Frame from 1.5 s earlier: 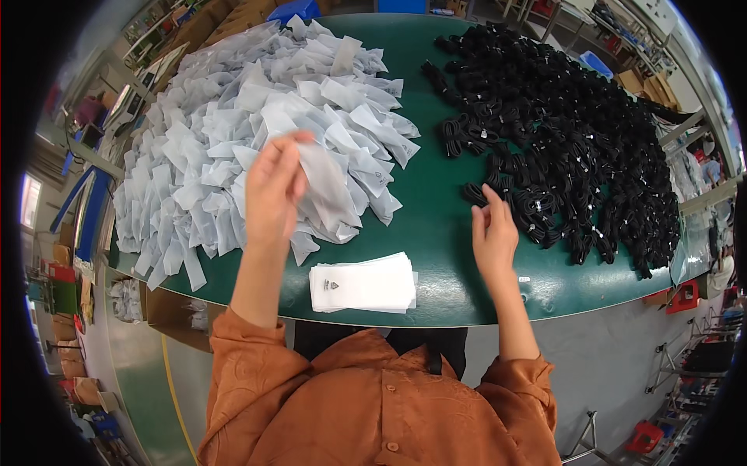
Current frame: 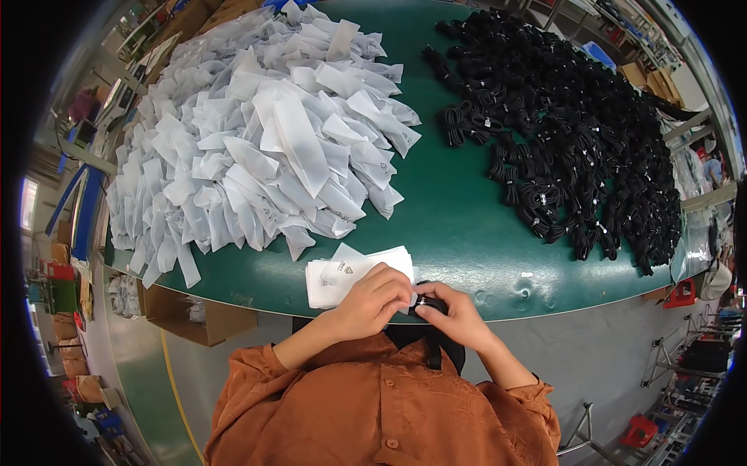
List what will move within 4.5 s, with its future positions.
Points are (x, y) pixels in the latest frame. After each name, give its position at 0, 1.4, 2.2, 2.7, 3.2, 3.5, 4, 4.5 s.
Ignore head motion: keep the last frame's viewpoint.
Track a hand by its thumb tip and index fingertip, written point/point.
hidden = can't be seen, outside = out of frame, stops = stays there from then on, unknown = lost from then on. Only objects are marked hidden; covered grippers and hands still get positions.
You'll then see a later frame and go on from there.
translucent white bag: (369, 275) (350, 170) (357, 137) stops
coiled black cable: hidden hidden (450, 257) (426, 297) (419, 297) (450, 285) (430, 286) (422, 296)
left hand: (402, 304)/(402, 301) (302, 141)/(308, 130) (397, 280)/(395, 278) (396, 285)/(392, 282) (392, 288)/(392, 284) (388, 276)/(387, 275) (390, 277)/(389, 275) (399, 287)/(395, 285)
right hand: (417, 309)/(412, 294) (484, 201)/(501, 188) (458, 262)/(466, 255) (433, 303)/(432, 292) (427, 300)/(427, 297) (442, 292)/(454, 273) (429, 292)/(434, 274) (422, 305)/(419, 281)

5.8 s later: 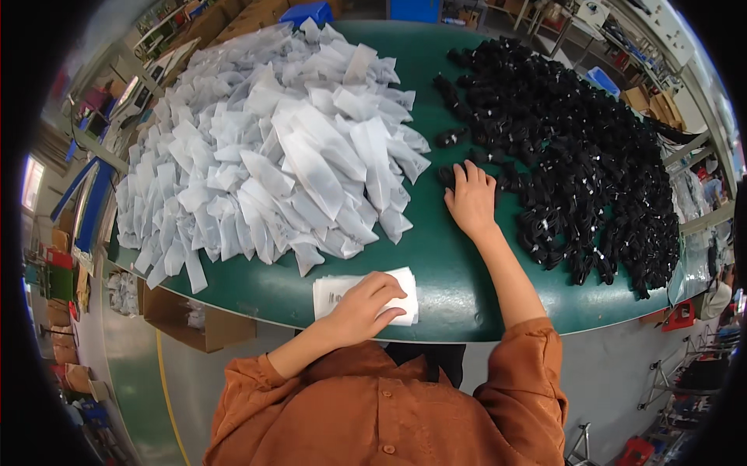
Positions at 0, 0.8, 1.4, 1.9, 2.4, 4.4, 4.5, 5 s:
coiled black cable: (453, 178) (432, 308) (424, 322) (434, 304) (426, 313) hidden hidden hidden
translucent white bag: (360, 296) (363, 296) (366, 298) (364, 284) (367, 287) (409, 242) (366, 175) (378, 142)
coiled black cable: hidden (491, 237) (491, 237) (491, 237) (491, 237) (491, 237) (491, 237) (454, 281)
left hand: (400, 311)/(402, 293) (398, 300)/(397, 298) (400, 306)/(403, 304) (396, 298)/(397, 296) (395, 303)/(396, 302) (392, 217)/(399, 218) (331, 163)/(339, 153) (404, 311)/(404, 301)
right hand: (450, 191)/(459, 165) (437, 315)/(435, 296) (428, 328)/(425, 314) (436, 314)/(436, 298) (441, 301)/(424, 308) (448, 250)/(446, 247) (489, 227)/(492, 214) (454, 287)/(461, 272)

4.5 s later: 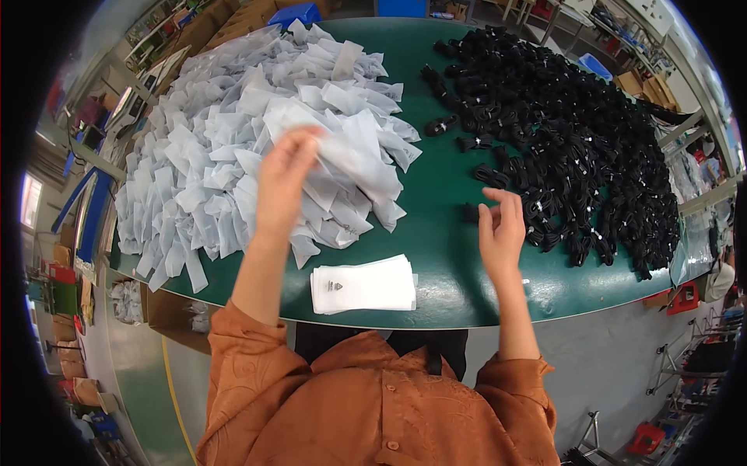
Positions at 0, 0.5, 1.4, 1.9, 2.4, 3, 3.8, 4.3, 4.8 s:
translucent white bag: (356, 167) (365, 134) stops
coiled black cable: (474, 214) (447, 265) (416, 305) (431, 300) hidden hidden hidden hidden hidden
translucent white bag: (363, 285) (363, 285) (361, 289) (372, 275) (335, 161) (332, 164) (332, 164) (332, 164) hidden
coiled black cable: (491, 177) (491, 177) (491, 177) (491, 177) (491, 177) (442, 270) (427, 300) (426, 278) hidden
translucent white bag: hidden hidden hidden hidden (359, 287) (359, 287) (362, 289) (391, 282) (373, 207)
left hand: (319, 155)/(326, 145) (402, 301)/(401, 291) (394, 292)/(393, 289) (406, 304)/(402, 301) (310, 151)/(311, 135) (397, 298)/(395, 292) (401, 297)/(400, 295) (405, 278)/(402, 275) (352, 177)/(357, 175)
right hand: (481, 211)/(483, 198) (451, 275)/(457, 258) (426, 315)/(419, 298) (423, 311)/(427, 294) (494, 186)/(501, 168) (441, 278)/(450, 261) (422, 309)/(425, 296) (418, 296)/(421, 277) (412, 242)/(429, 202)

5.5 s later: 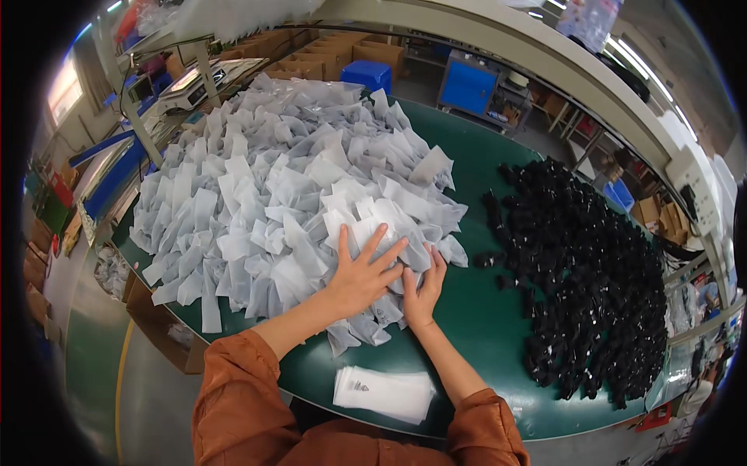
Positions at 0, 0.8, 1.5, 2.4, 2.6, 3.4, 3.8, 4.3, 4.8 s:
heap of filled white bags: (292, 207) (313, 195) (306, 187) (303, 198) (301, 210) stops
coiled black cable: hidden hidden hidden (476, 268) (476, 268) (475, 337) (433, 399) (428, 409) (429, 387)
translucent white bag: (383, 393) (383, 393) (383, 393) (383, 393) (383, 393) (383, 393) (376, 390) (387, 390) (420, 400)
left hand: (385, 285)/(393, 268) (329, 194)/(334, 166) (386, 243)/(389, 215) (390, 250)/(391, 219) (397, 379)/(415, 332) (413, 407)/(413, 402) (409, 394)/(407, 391) (413, 405)/(413, 404) (421, 391)/(418, 389)
right hand: (405, 270)/(426, 245) (349, 173)/(367, 148) (401, 183)/(419, 169) (494, 263)/(499, 242) (494, 274)/(501, 259) (476, 354)/(479, 337) (444, 409)/(439, 397) (429, 421)/(430, 402) (428, 406)/(442, 394)

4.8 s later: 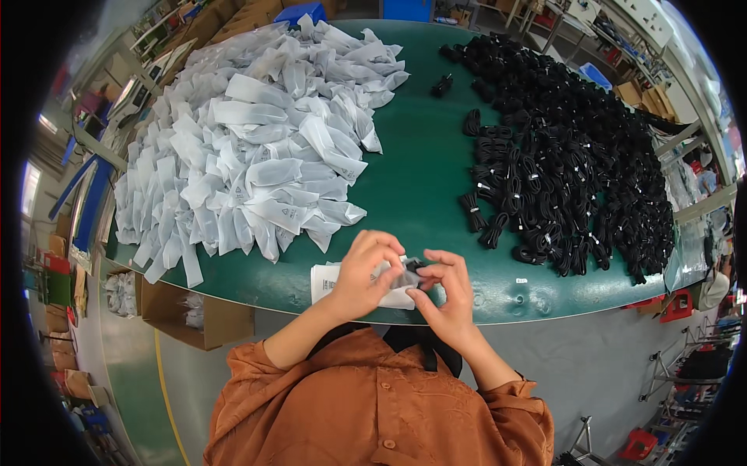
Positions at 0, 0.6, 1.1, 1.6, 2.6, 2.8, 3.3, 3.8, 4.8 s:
coiled black cable: (473, 212) (457, 216) (436, 275) (421, 303) hidden hidden hidden hidden hidden
translucent white bag: hidden (360, 284) (360, 284) (362, 280) (296, 163) stops
coiled black cable: (494, 230) (494, 230) (494, 230) (494, 230) (470, 250) (442, 275) (434, 290) (427, 296) (423, 302)
left hand: (398, 270)/(394, 268) (256, 143)/(245, 128) (399, 289)/(396, 283) (396, 291)/(394, 290) (399, 291)/(396, 277) (402, 289)/(399, 284) (396, 290)/(396, 285) (394, 285)/(393, 283) (404, 287)/(398, 285)
right hand: (413, 289)/(422, 270) (458, 231)/(466, 216) (437, 284)/(445, 269) (421, 310)/(422, 297) (468, 261)/(479, 245) (447, 288)/(453, 267) (439, 304)/(444, 285) (433, 307)/(436, 289) (421, 310)/(419, 302)

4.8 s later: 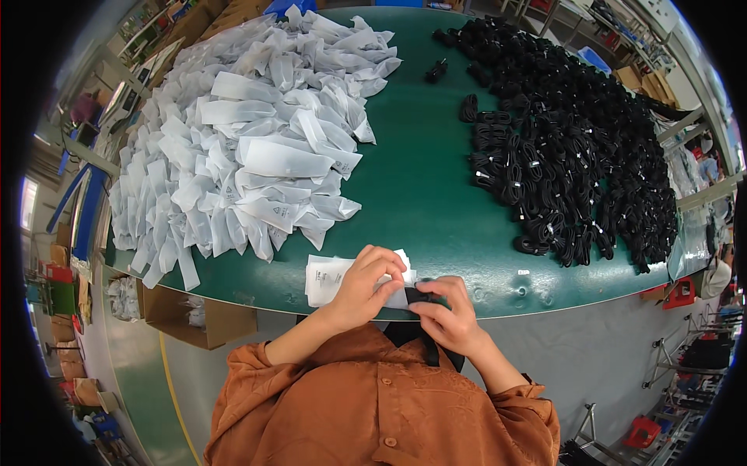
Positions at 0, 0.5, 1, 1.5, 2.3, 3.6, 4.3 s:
translucent white bag: (364, 285) (333, 161) (323, 122) (323, 122) (323, 122) (323, 122) hidden
coiled black cable: hidden (509, 202) (465, 236) (421, 295) (423, 299) hidden hidden
translucent white bag: hidden (356, 280) (356, 280) (355, 280) (370, 273) (386, 274) (323, 116)
left hand: (402, 283)/(396, 281) (288, 142)/(295, 135) (396, 288)/(394, 283) (391, 280)/(388, 278) (401, 303)/(403, 300) (399, 226)/(395, 229) (286, 115)/(290, 104)
right hand: (420, 305)/(417, 298) (494, 197)/(512, 185) (465, 251)/(475, 234) (429, 307)/(428, 289) (429, 302)/(424, 291) (405, 251)/(410, 241) (476, 172)/(486, 172)

